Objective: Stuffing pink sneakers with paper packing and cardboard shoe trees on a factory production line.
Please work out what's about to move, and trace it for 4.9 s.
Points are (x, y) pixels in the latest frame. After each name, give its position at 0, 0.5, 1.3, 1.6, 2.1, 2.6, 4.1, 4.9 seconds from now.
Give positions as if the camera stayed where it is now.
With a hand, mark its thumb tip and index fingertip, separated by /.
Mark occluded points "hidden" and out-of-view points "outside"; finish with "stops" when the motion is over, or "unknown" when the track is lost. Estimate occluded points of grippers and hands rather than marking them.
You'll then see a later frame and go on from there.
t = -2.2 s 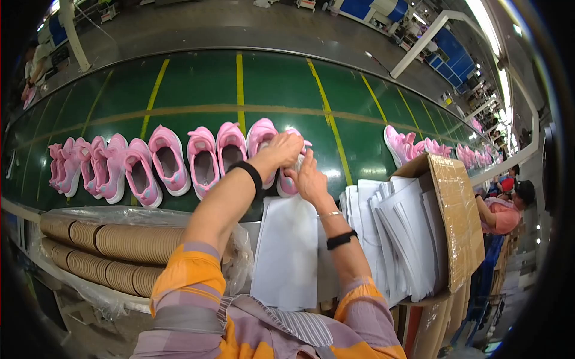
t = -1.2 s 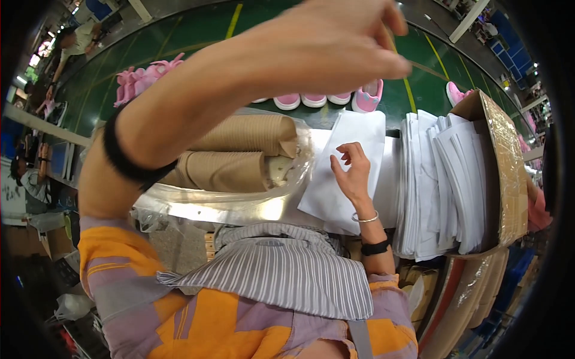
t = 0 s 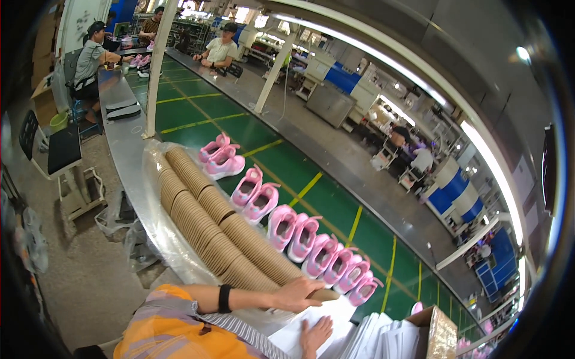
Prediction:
brown cardboard shoe tree: (323, 294) (318, 301) (314, 287) (318, 297) (349, 276) (401, 281) (348, 274) hidden
white tissue paper sheet: (314, 330) (314, 330) (308, 324) (327, 321) (315, 296) (397, 250) (347, 274) hidden
left hand: (324, 304)/(320, 291) (316, 309)/(313, 299) (306, 289)/(307, 282) (312, 298)/(315, 290) (325, 298)/(335, 295) (379, 267)/(387, 262) (346, 263)/(348, 255) (344, 259)/(346, 256)
right hand: (303, 322)/(326, 318) (308, 330)/(314, 324) (320, 334)/(321, 334) (337, 336)/(339, 328) (327, 294)/(360, 270) (404, 274)/(433, 282) (343, 282)/(359, 281) (343, 265)/(348, 264)

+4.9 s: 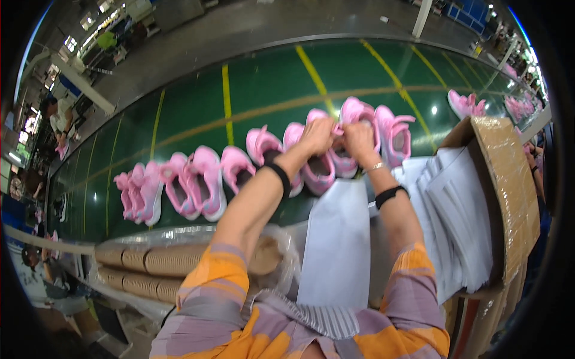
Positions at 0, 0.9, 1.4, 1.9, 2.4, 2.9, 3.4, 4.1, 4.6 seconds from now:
pink sneaker: (340, 151) (345, 184) stops
brown cardboard shoe tree: hidden (274, 254) (286, 268) (227, 275) (246, 307) (261, 295) (258, 302) (210, 294) (248, 286)
white tissue paper sheet: (337, 244) (337, 244) (337, 244) (330, 239) (340, 232) (329, 282) (318, 283) (317, 281) (312, 288)
left hand: (333, 135)/(331, 129) (248, 268)/(249, 230) (286, 274)/(293, 247) (234, 278)/(228, 255) (248, 310)/(239, 295) (262, 295)/(255, 283) (261, 304)/(255, 294) (207, 293)/(201, 282) (250, 288)/(240, 274)
right hand: (339, 138)/(343, 132) (280, 268)/(283, 262) (316, 259)/(310, 260) (315, 270)/(319, 261) (372, 261)/(371, 248) (357, 283)/(376, 269) (340, 274)/(352, 261) (282, 281)/(280, 266) (332, 279)/(328, 264)

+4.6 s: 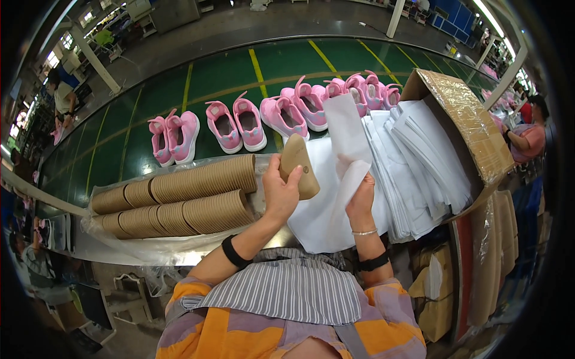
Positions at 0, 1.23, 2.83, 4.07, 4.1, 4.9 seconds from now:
pink sneaker: (336, 106) (336, 106) (336, 106) (305, 120) (305, 121) (308, 108)
brown cardboard shoe tree: (299, 167) (371, 122) (297, 88) (311, 115) (311, 118) (310, 105)
white tissue paper sheet: (347, 157) (372, 109) (296, 85) (311, 115) (311, 117) (310, 105)
left hand: (301, 166)/(292, 158) (373, 104)/(358, 84) (293, 86)/(299, 85) (308, 112)/(306, 106) (309, 112)/(307, 106) (252, 196)/(252, 184)
right hand: (355, 167)/(350, 157) (393, 85)/(396, 96) (306, 108)/(312, 86) (307, 147)/(309, 130) (306, 151)/(307, 132) (266, 135)/(265, 117)

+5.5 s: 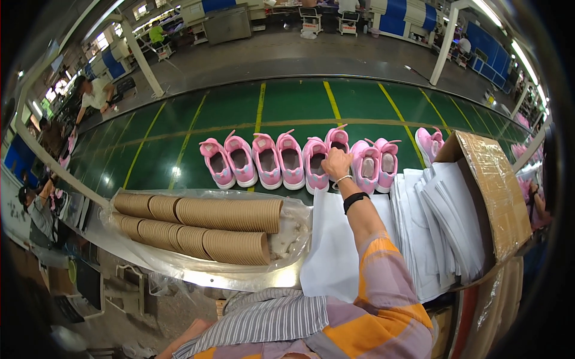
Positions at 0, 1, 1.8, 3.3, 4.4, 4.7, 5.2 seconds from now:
pink sneaker: (338, 144) (302, 162) stops
pink sneaker: (315, 165) (278, 168) stops
brown cardboard shoe tree: hidden hidden (282, 217) (303, 197) (277, 202) (272, 204) (297, 220)
white tissue paper sheet: (337, 247) (337, 247) (337, 247) (337, 247) (337, 247) (339, 253) (320, 238)
left hand: (225, 328)/(229, 325) (201, 296)/(212, 274) (266, 233)/(269, 204) (300, 206)/(298, 190) (273, 207)/(271, 195) (269, 210)/(267, 196) (296, 229)/(295, 216)
right hand: (326, 161)/(330, 159) (278, 225)/(281, 224) (292, 222)/(294, 222) (313, 251)/(315, 250) (300, 248)/(304, 246) (306, 245)/(308, 245) (322, 223)/(323, 213)

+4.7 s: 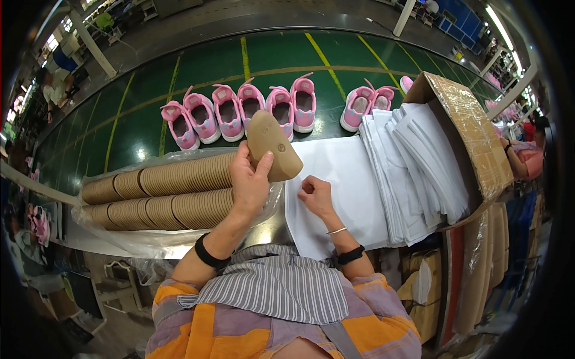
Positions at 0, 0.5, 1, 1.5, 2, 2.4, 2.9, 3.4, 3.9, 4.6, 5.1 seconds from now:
pink sneaker: (304, 104) (304, 104) (304, 104) (304, 104) (304, 104) (304, 104) (304, 104) (304, 104) (300, 74) (223, 90) (197, 104)
pink sneaker: (280, 109) (280, 109) (280, 109) (280, 109) (280, 109) (280, 109) (281, 115) (282, 110) (290, 106) (208, 123) (184, 122)
pink sneaker: (252, 104) (252, 104) (252, 104) (252, 104) (252, 104) (252, 104) (252, 104) (252, 104) (256, 97) (179, 118) (179, 118)
pink sneaker: (228, 113) (228, 113) (228, 113) (228, 113) (228, 113) (228, 113) (228, 113) (228, 113) (235, 105) (158, 124) (158, 124)
brown cardboard shoe tree: (273, 146) (293, 162) (381, 88) (387, 138) (311, 78) (302, 43) (297, 107) (287, 109) (293, 106) (206, 121) (184, 121)
white tissue paper sheet: (334, 196) (317, 178) (355, 118) (361, 116) (317, 83) (305, 47) (299, 110) (288, 111) (295, 108) (206, 121) (184, 121)
left hand: (271, 153)/(266, 139) (299, 169)/(295, 157) (308, 240)/(324, 212) (344, 99)/(351, 85) (317, 95)/(319, 72) (307, 57)/(306, 41) (293, 100)/(290, 97) (300, 110)/(300, 100) (265, 120)/(265, 113) (197, 139)/(200, 127) (196, 232)/(186, 193)
right hand: (301, 191)/(304, 190) (326, 158)/(325, 150) (360, 89)/(403, 56) (388, 139)/(430, 113) (321, 72)/(354, 52) (311, 83)/(339, 63) (309, 123)/(324, 108) (289, 150)/(296, 131) (309, 115)/(318, 101) (224, 125)/(227, 113) (195, 221)/(200, 215)

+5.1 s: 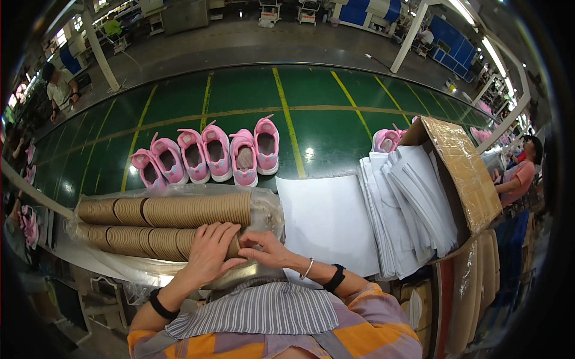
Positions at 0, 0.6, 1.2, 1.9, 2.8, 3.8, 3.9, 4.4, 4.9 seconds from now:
pink sneaker: (266, 145) (266, 145) (266, 145) (266, 145) (266, 145) (266, 145) (266, 145) (266, 145) (290, 140)
brown cardboard shoe tree: (235, 246) (259, 244) (238, 211) (239, 209) (285, 205) (336, 206) (336, 195) (317, 126) (297, 148)
white tissue paper sheet: (328, 226) (328, 226) (328, 226) (324, 231) (291, 234) (338, 189) (339, 182) (320, 128) (300, 152)
left hand: (242, 261)/(237, 227) (252, 255)/(241, 212) (247, 228)/(232, 218) (251, 229)/(242, 218) (300, 243)/(287, 212) (340, 189)/(342, 158) (344, 205)/(342, 159) (289, 108)/(288, 99) (297, 129)/(293, 125)
right hand: (241, 251)/(244, 246) (286, 247)/(288, 246) (292, 228)/(295, 224) (281, 229)/(284, 226) (288, 221)/(296, 199) (356, 157)/(380, 152) (332, 129)/(355, 120) (318, 145)/(334, 128) (302, 158)/(315, 141)

